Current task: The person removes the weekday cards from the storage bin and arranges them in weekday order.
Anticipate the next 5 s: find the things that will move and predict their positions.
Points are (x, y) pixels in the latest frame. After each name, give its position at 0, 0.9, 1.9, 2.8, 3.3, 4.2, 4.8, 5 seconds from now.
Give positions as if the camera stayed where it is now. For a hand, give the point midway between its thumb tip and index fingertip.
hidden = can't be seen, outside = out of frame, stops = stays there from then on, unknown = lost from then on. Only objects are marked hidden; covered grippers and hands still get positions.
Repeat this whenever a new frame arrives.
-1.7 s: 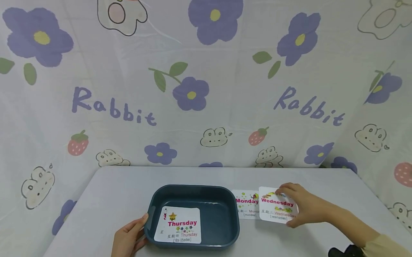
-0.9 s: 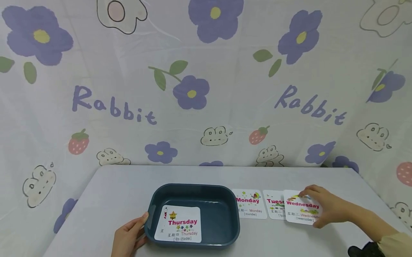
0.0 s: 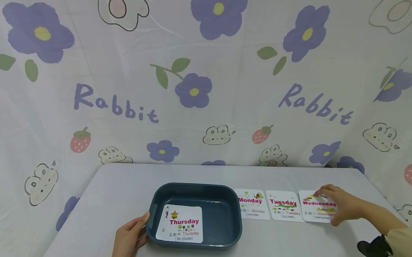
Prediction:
right hand: (315, 203) (315, 203) (296, 194) (252, 185) (222, 186) (194, 208) (188, 219) (187, 219)

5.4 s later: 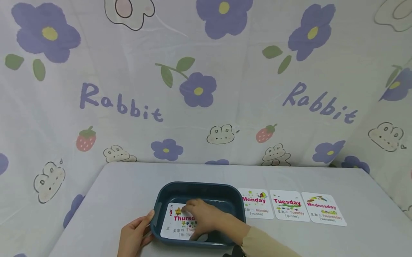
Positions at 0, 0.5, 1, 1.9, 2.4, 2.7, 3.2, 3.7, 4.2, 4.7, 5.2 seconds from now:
Thursday card: (188, 222) (188, 222) (188, 222) (188, 222) (189, 222) (190, 221) (193, 214) (200, 211) (221, 203) (248, 206) (274, 207)
right hand: (191, 216) (190, 217) (189, 217) (190, 218) (190, 217) (190, 214) (193, 208) (200, 206) (221, 199) (245, 202) (268, 204)

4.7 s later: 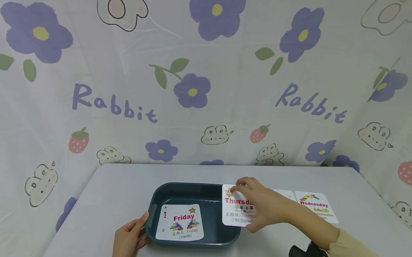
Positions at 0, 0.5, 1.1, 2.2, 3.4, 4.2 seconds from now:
Thursday card: (241, 206) (267, 206) (268, 219) (257, 238) (256, 237) (256, 229)
right hand: (239, 202) (261, 203) (261, 214) (247, 232) (248, 229) (232, 192)

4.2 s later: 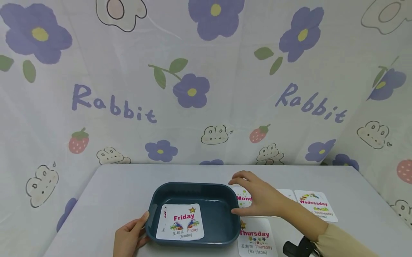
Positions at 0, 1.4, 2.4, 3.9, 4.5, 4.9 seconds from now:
Friday card: (185, 222) (185, 222) (184, 223) (184, 220) (185, 208) (194, 208)
right hand: (232, 192) (188, 214) (189, 217) (187, 213) (189, 204) (199, 203)

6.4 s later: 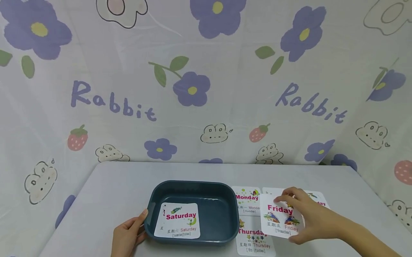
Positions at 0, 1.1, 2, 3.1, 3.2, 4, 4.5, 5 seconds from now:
Friday card: (281, 216) (293, 237) (292, 237) (286, 237) stops
right hand: (277, 213) (284, 232) (284, 231) (257, 208) (254, 207) (211, 200) (194, 200) (189, 203)

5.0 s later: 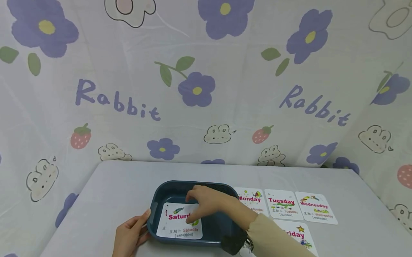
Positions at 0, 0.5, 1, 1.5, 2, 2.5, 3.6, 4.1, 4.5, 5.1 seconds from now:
Saturday card: (183, 221) (183, 221) (183, 221) (183, 221) (183, 221) (183, 221) (190, 212) (200, 210) (213, 208) (237, 205)
right hand: (192, 204) (189, 211) (189, 214) (189, 215) (190, 216) (189, 216) (196, 204) (204, 202) (216, 199) (239, 197)

